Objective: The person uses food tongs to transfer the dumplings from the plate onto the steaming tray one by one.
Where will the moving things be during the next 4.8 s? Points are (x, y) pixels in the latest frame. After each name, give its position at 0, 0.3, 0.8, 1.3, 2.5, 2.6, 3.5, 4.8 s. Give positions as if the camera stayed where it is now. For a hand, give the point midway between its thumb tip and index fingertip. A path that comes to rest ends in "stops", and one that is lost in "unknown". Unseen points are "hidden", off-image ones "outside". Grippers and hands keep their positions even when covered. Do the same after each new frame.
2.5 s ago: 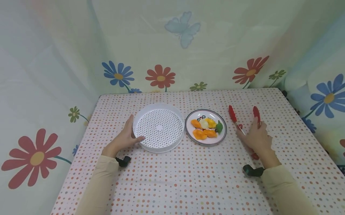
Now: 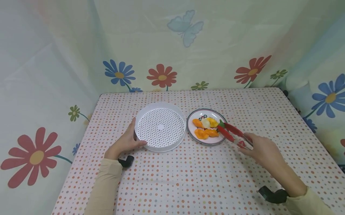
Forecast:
red food tongs: (243, 141) (242, 138) (192, 134) (152, 134) (152, 134) (155, 135) (231, 142) (231, 141)
green dumpling: (221, 125) (221, 122) (181, 116) (144, 124) (139, 127) stops
right hand: (249, 144) (250, 142) (211, 132) (170, 132) (171, 131) (178, 132) (244, 146) (244, 146)

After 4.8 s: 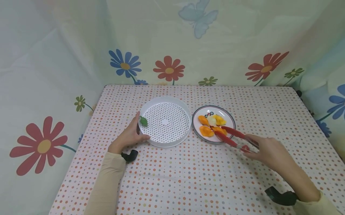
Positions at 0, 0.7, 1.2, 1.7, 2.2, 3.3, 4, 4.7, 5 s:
red food tongs: (245, 144) (203, 126) (169, 121) (166, 123) (171, 122) (244, 133) (244, 130) (213, 123) (181, 118)
orange dumpling: (219, 131) (181, 117) (153, 116) (150, 118) stops
yellow dumpling: (220, 120) (220, 120) (220, 120) (220, 120) (220, 120) (220, 120) (220, 117) (186, 113) (159, 115)
right hand: (252, 147) (214, 130) (179, 122) (174, 125) (182, 122) (253, 134) (254, 133) (224, 125) (191, 119)

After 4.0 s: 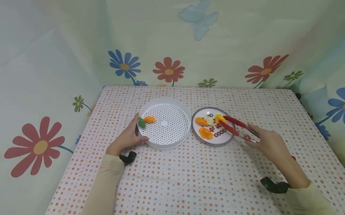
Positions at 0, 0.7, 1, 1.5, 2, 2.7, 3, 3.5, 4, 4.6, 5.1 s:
red food tongs: (244, 132) (213, 124) (181, 120) (176, 118) (192, 119) (231, 144) (229, 143) (225, 136) (172, 128) (169, 130) (215, 131)
yellow dumpling: (220, 119) (186, 114) (159, 116) (154, 113) stops
orange dumpling: (206, 133) (206, 133) (206, 133) (206, 133) (206, 133) (206, 133) (204, 130) (196, 123) (152, 126) stops
right hand: (254, 135) (224, 126) (191, 120) (185, 119) (203, 119) (241, 147) (238, 146) (232, 139) (180, 129) (177, 131) (224, 132)

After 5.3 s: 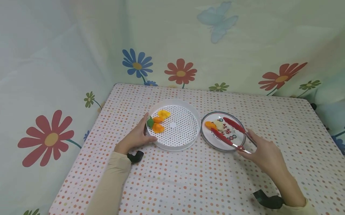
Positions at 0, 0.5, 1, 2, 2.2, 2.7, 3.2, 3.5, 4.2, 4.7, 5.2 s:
red food tongs: (241, 140) (240, 141) (245, 142) (185, 127) (186, 127) (233, 133) (233, 136) (232, 136) (197, 118) (192, 121) (225, 123)
white dumpling: (219, 125) (219, 126) (222, 125) (168, 123) stops
orange dumpling: (211, 125) (211, 125) (211, 125) (211, 125) (211, 125) (211, 125) (211, 123) (211, 122) (176, 113) (174, 119) (174, 119)
right hand: (250, 142) (249, 144) (251, 142) (194, 129) (195, 129) (242, 135) (243, 138) (241, 137) (207, 121) (202, 123) (230, 125)

